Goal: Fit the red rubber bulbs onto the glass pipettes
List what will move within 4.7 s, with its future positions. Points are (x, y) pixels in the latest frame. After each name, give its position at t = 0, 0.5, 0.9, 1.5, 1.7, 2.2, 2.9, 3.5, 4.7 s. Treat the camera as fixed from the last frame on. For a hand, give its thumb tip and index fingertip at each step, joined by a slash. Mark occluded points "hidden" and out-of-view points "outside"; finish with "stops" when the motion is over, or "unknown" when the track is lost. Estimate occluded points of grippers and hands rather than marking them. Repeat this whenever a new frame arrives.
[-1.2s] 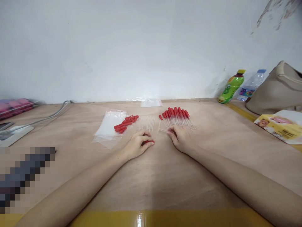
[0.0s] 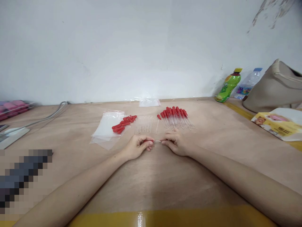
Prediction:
red rubber bulb: (151, 141) (150, 144) (150, 144) (149, 139) (149, 140) (150, 142) (151, 142) (179, 114) (171, 114)
clear glass pipette: (159, 141) (159, 143) (160, 143) (159, 138) (159, 140) (160, 142) (160, 142) (184, 122) hidden
right hand: (163, 141)/(161, 143) (163, 143)/(163, 146) (161, 142)/(164, 148) (164, 139)/(164, 140) (164, 140)/(163, 142) (163, 142)/(166, 146) (162, 140)/(168, 148) (179, 119)/(179, 121) (171, 117)/(172, 114)

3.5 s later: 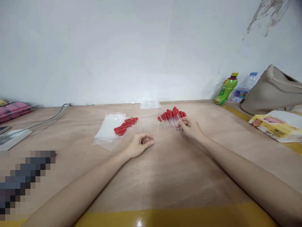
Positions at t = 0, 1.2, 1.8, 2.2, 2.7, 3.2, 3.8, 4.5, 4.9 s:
red rubber bulb: (179, 117) (171, 116) hidden hidden hidden hidden hidden hidden hidden
red rubber bulb: hidden hidden hidden hidden hidden (125, 128) (124, 126) (152, 148) (154, 148)
clear glass pipette: (158, 127) (158, 127) (156, 128) (160, 136) (163, 139) (164, 139) (164, 138) (167, 133) (167, 133)
left hand: (154, 142)/(153, 140) (154, 143)/(154, 141) (155, 143)/(154, 142) (154, 142)/(153, 142) (132, 127)/(130, 124) (128, 127)/(127, 126) (126, 126)/(125, 126) (151, 150)/(151, 148) (155, 148)/(158, 147)
right hand: (179, 121)/(179, 123) (172, 119)/(172, 116) (154, 128)/(157, 129) (162, 138)/(161, 138) (166, 140)/(164, 140) (166, 139)/(167, 140) (166, 138)/(168, 140) (170, 134)/(169, 135) (169, 134)/(166, 134)

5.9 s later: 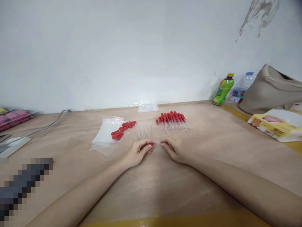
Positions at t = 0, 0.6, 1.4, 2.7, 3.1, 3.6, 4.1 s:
clear glass pipette: (159, 143) (160, 145) (159, 149) stops
left hand: (153, 146)/(155, 148) (154, 148)/(156, 147) (154, 150)/(156, 149) stops
right hand: (164, 145)/(161, 146) (163, 146)/(160, 149) (163, 149)/(162, 152) stops

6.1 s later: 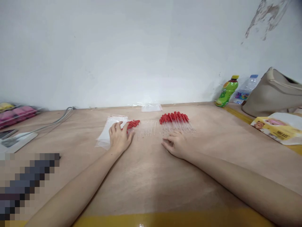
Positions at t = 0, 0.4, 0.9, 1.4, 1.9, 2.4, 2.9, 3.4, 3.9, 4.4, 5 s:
red rubber bulb: hidden (126, 130) (122, 129) (125, 120) (153, 145) (154, 144) (155, 145) (155, 147) (156, 148) (153, 142) (153, 145)
clear glass pipette: (166, 140) (170, 141) (169, 141) (166, 138) (167, 135) (162, 144) (162, 146) (163, 147) (163, 149) (162, 143) (163, 146)
left hand: (133, 131)/(130, 125) (130, 131)/(128, 124) (124, 130)/(124, 127) (125, 125)/(125, 122) (154, 146)/(156, 145) (156, 145)/(158, 145) (157, 146)/(157, 147) (158, 149)/(158, 149) (157, 150)/(160, 149) (156, 145)/(157, 142) (158, 148)/(158, 147)
right hand: (164, 142)/(164, 142) (170, 143)/(166, 142) (170, 140)/(172, 142) (171, 139)/(172, 141) (172, 138)/(167, 137) (167, 146)/(165, 146) (166, 149)/(165, 150) (168, 148)/(166, 151) (168, 150)/(166, 152) (165, 144)/(166, 150) (168, 146)/(166, 148)

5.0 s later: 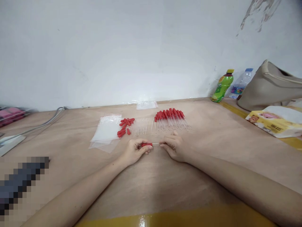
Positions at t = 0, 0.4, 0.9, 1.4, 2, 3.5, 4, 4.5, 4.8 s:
red rubber bulb: (147, 144) (149, 147) (148, 148) (151, 141) (166, 116) hidden hidden hidden hidden
red rubber bulb: hidden hidden hidden hidden hidden (125, 134) (142, 140) (145, 143) (149, 139)
clear glass pipette: hidden hidden hidden hidden hidden (163, 141) (161, 142) (161, 139) (157, 139)
left hand: (152, 147)/(152, 146) (154, 150)/(154, 149) (154, 150)/(154, 149) (153, 150)/(153, 141) (154, 150)/(153, 143) (130, 132)/(126, 132) (138, 142)/(138, 140) (147, 143)/(148, 142) (149, 142)/(152, 139)
right hand: (162, 145)/(160, 146) (160, 146)/(160, 150) (157, 146)/(161, 153) (161, 140)/(164, 146) (167, 117)/(168, 121) (164, 143)/(167, 144) (165, 142)/(167, 144) (165, 140)/(166, 142) (162, 142)/(159, 142)

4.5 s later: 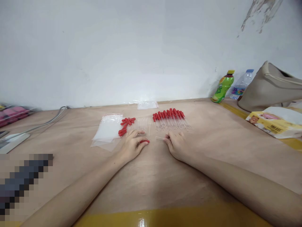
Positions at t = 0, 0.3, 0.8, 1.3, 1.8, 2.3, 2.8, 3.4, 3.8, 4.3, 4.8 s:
clear glass pipette: (161, 139) (157, 139) (157, 140) (158, 144) (158, 146) (157, 143) (158, 146) (158, 147) (157, 145) (159, 143) (158, 146)
left hand: (147, 142)/(148, 141) (149, 141)/(152, 138) (151, 142)/(153, 141) (152, 146)/(153, 146) (154, 148)/(154, 149) (152, 144)/(152, 142) (153, 148)/(152, 147) stops
right hand: (165, 139)/(166, 141) (162, 141)/(159, 141) (162, 142)/(158, 142) (161, 145)/(158, 146) (163, 146)/(161, 149) (163, 146)/(162, 145) (163, 146)/(162, 149) (161, 146)/(163, 151) (160, 144)/(161, 153) (162, 144)/(161, 145) (162, 145)/(165, 152)

